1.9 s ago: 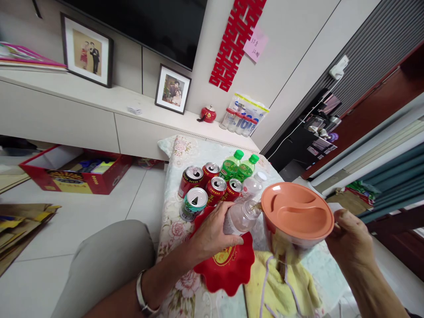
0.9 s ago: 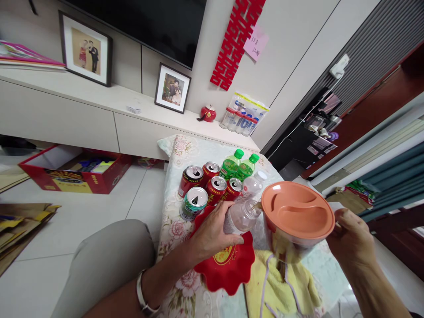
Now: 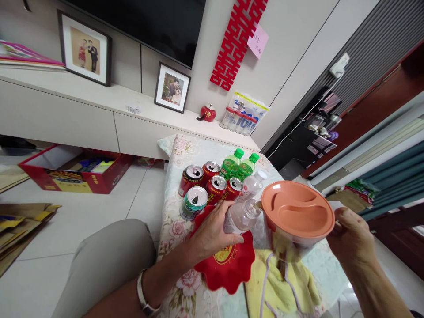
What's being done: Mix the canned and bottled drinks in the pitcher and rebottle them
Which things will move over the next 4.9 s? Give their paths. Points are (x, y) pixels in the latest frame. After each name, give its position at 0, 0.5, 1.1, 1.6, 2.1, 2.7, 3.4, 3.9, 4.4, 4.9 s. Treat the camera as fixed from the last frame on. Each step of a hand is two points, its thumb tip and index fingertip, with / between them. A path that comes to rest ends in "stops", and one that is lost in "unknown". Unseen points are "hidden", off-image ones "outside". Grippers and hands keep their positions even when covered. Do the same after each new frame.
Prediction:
right hand: (325, 211)/(339, 223) (326, 209)/(341, 225) (327, 208)/(342, 226) (330, 206)/(343, 227) (329, 207)/(342, 225) (330, 206)/(344, 227) (333, 205)/(343, 226) stops

